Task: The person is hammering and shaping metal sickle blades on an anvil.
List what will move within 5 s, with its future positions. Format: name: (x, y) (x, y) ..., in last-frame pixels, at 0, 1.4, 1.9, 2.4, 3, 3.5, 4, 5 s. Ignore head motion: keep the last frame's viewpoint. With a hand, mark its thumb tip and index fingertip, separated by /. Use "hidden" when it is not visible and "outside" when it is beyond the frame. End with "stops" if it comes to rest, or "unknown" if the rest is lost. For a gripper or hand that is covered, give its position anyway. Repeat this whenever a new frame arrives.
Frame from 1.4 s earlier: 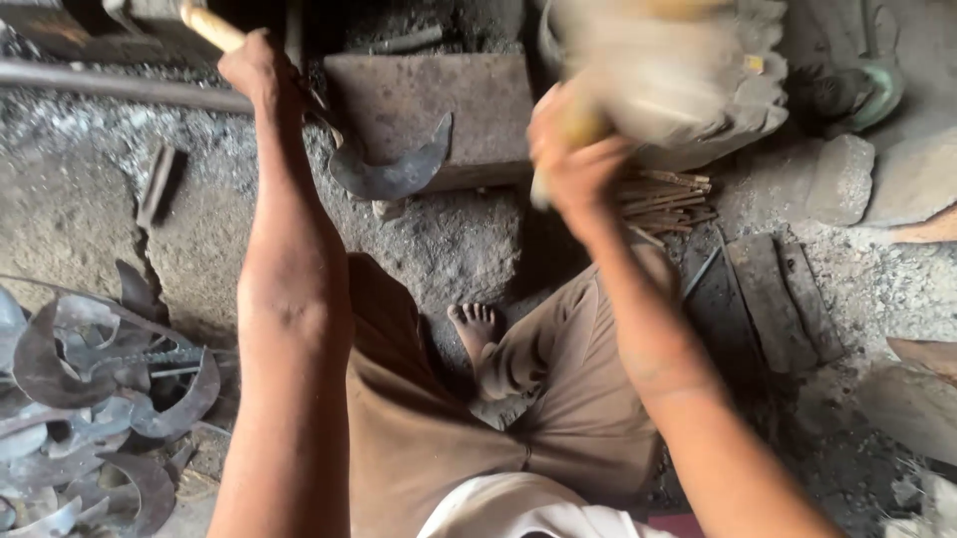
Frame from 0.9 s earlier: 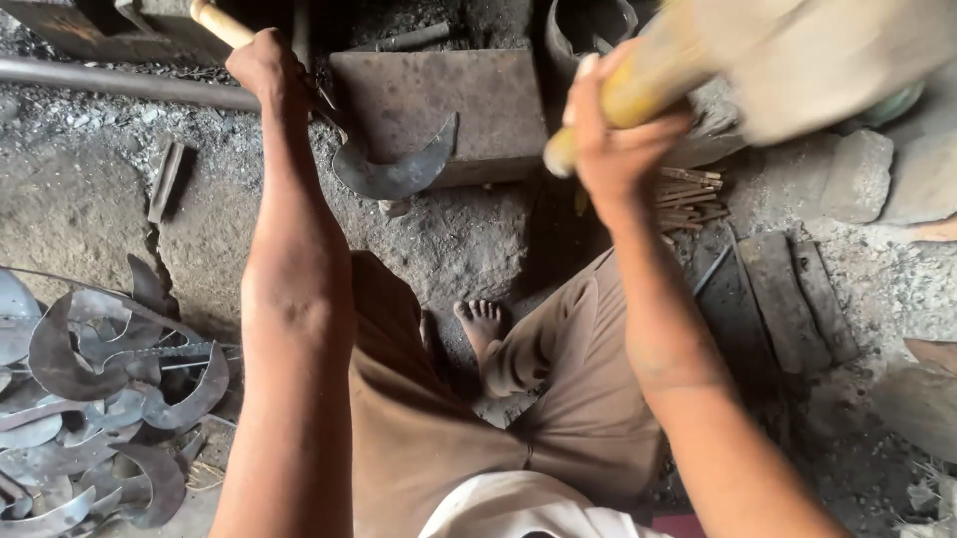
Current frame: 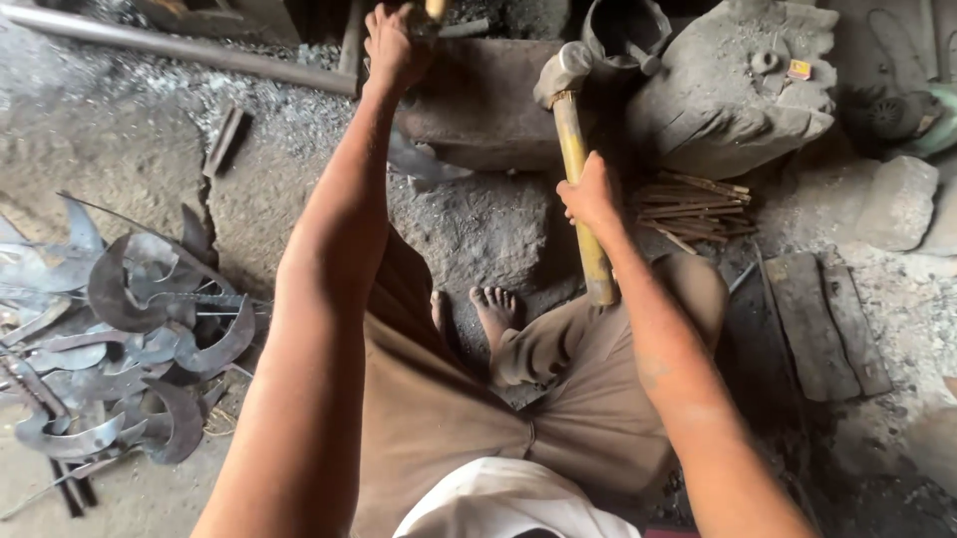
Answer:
hammer with yellow wooden handle: (573, 152) (549, 134) (480, 138) (516, 93) (506, 49) (511, 155) (524, 185) (511, 165)
sickle with wooden handle: (404, 142) (440, 146) (444, 164) (451, 165) (444, 162) (439, 157) (355, 138) (407, 129)
left hand: (422, 45)/(406, 9) (430, 155)/(435, 193) (449, 177)/(454, 214) (452, 179)/(455, 217) (450, 176)/(454, 213) (442, 171)/(435, 178) (395, 166)/(378, 153) (432, 202)/(446, 211)
right hand: (564, 183)/(580, 175) (543, 124)/(540, 148) (484, 123)/(489, 157) (511, 106)/(503, 135) (505, 59)/(508, 92) (494, 145)/(502, 163) (537, 119)/(549, 126) (474, 199)/(482, 195)

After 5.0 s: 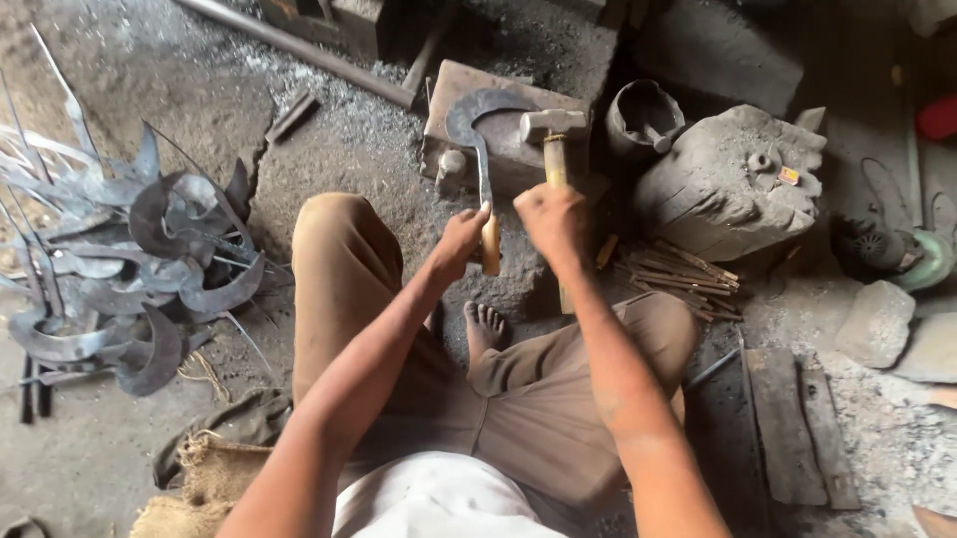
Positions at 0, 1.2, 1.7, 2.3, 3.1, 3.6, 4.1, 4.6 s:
hammer with yellow wooden handle: (556, 182) (550, 148) (588, 107) (578, 165) (611, 133) (565, 172) (581, 185) (582, 194)
sickle with wooden handle: (478, 142) (512, 143) (511, 141) (504, 143) (516, 151) (506, 141) (488, 117) (462, 130)
left hand: (483, 204)/(491, 219) (500, 187)/(507, 220) (501, 184)/(507, 217) (490, 190)/(477, 206) (500, 196)/(498, 218) (492, 175)/(487, 204) (388, 115)/(425, 129) (371, 63)/(382, 87)
right hand: (519, 202)/(527, 202) (557, 156)/(579, 149) (543, 167)/(560, 160) (554, 195)/(572, 190) (576, 159)/(599, 159) (555, 202)/(570, 197) (562, 211)/(577, 211) (594, 177)/(578, 205)

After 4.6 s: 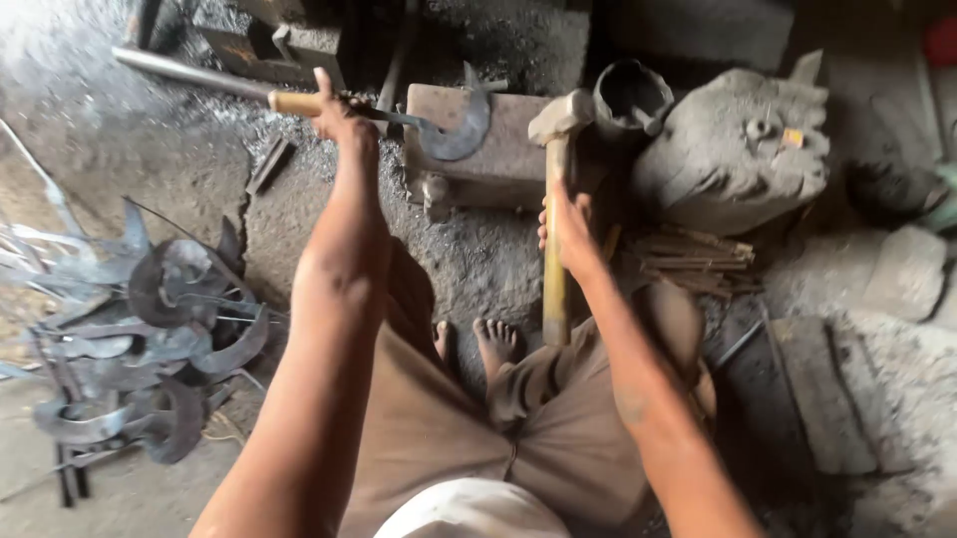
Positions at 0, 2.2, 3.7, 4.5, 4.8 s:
sickle with wooden handle: (422, 127) (441, 190) (425, 186) (420, 133) (402, 175)
left hand: (311, 69)/(327, 92) (371, 100)/(375, 111) (378, 79)/(372, 92) (425, 153)/(404, 121) (405, 188)/(394, 195)
right hand: (569, 172)/(555, 199) (550, 204)/(550, 229) (560, 207)/(565, 231) (548, 194)/(558, 224) (551, 204)/(558, 224)

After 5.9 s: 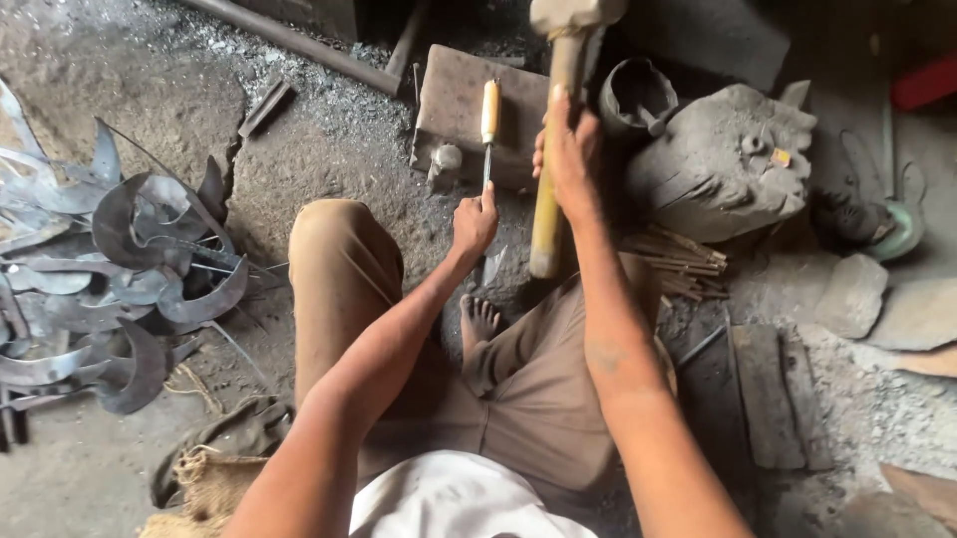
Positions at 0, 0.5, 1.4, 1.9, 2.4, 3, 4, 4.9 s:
hammer with yellow wooden handle: (564, 102) (510, 114) (529, 115) (516, 121) (525, 145) (522, 145) (676, 79) (498, 136)
sickle with wooden handle: (487, 175) (462, 151) (191, 302) (236, 343) (333, 189) (462, 142) (484, 132) (457, 137)
left hand: (490, 181)/(487, 210) (463, 158)/(464, 192) (227, 307)/(202, 291) (268, 339)/(248, 338) (316, 194)/(310, 177) (453, 142)/(451, 120) (469, 183)/(469, 217) (458, 193)/(466, 223)
right hand: (559, 87)/(551, 119) (509, 111)/(506, 140) (511, 128)/(538, 128) (494, 119)/(514, 121) (516, 141)/(516, 145) (513, 179)/(529, 170) (603, 106)/(621, 105) (497, 157)/(515, 161)

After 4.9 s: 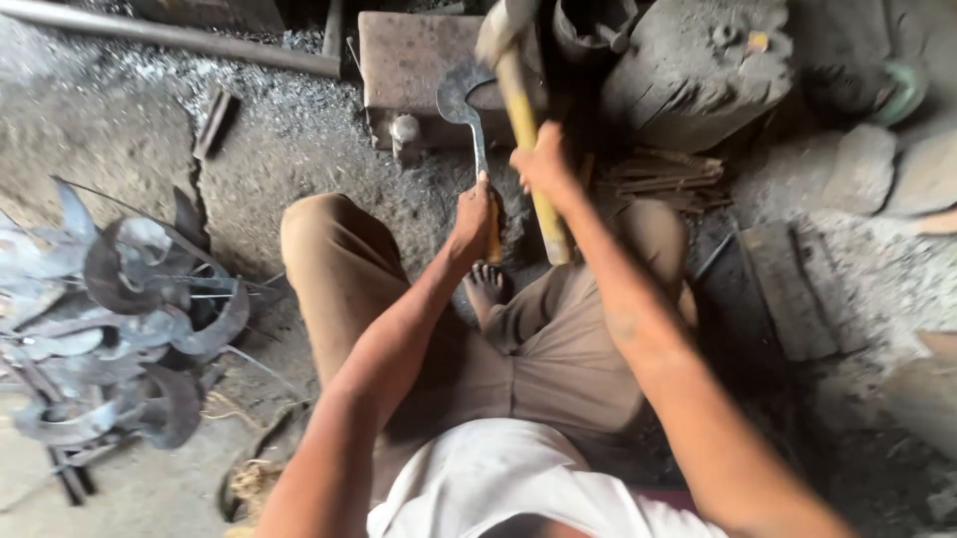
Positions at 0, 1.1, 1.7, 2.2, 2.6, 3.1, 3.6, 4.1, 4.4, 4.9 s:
hammer with yellow wooden handle: (520, 112) (544, 112) (578, 91) (581, 94) (554, 112) (550, 93) (510, 94) (505, 121) (495, 119) (492, 97)
sickle with wooden handle: (473, 120) (470, 121) (461, 110) (456, 109) (440, 110) (453, 101) (455, 90) (394, 55) (327, 46) (87, 153)
left hand: (483, 177)/(497, 205) (481, 164)/(492, 196) (474, 161)/(490, 194) (470, 162)/(484, 193) (459, 161)/(476, 189) (460, 161)/(450, 179) (454, 156)/(465, 184) (451, 145)/(435, 163) (407, 145)/(396, 156) (252, 231)/(247, 247)
right hand: (524, 134)/(542, 135) (535, 126)/(551, 121) (556, 122)/(576, 109) (559, 121)/(578, 115) (537, 141)/(553, 135) (531, 131)/(550, 123) (505, 124)/(520, 119) (490, 156)/(500, 155) (477, 147)/(488, 153) (473, 131)/(487, 127)

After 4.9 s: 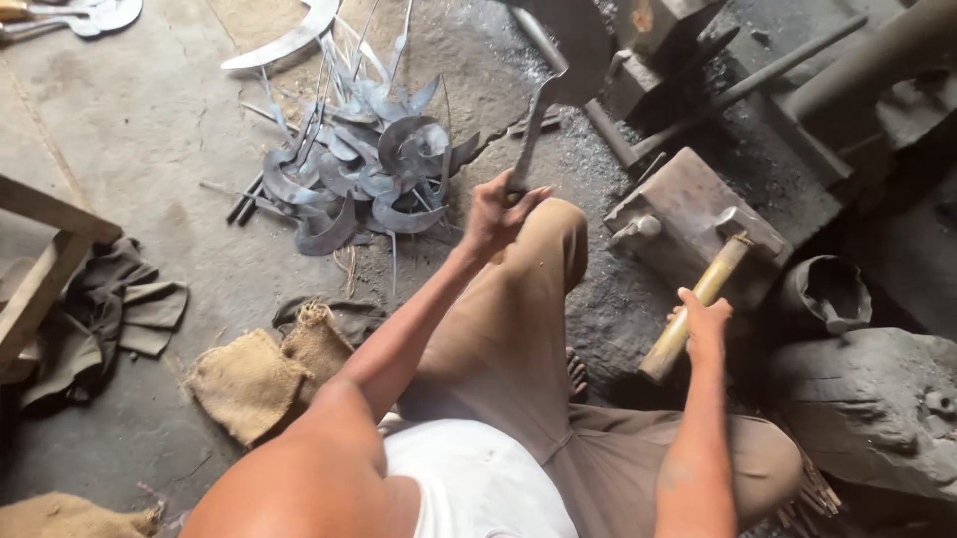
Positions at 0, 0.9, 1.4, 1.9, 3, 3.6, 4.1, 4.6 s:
hammer with yellow wooden handle: (712, 281) (691, 315) outside hidden (708, 306) (711, 293) (711, 303) (718, 304)
sickle with wooden handle: (546, 93) (782, 237) (755, 324) (761, 333) (729, 50) (724, 73) (656, 208) (646, 196)
left hand: (551, 192)/(534, 197) (687, 254)/(664, 241) (683, 289)/(675, 276) (682, 294)/(677, 282) (686, 176)/(667, 187) (652, 193)/(642, 196) (586, 147)/(582, 151) (633, 118)/(620, 130)
right hand: (677, 288)/(687, 295) (669, 311)/(675, 321) outside (759, 372)/(789, 383) (683, 301)/(686, 308) (690, 294)/(693, 303) (707, 302)/(692, 308) (698, 301)/(695, 316)

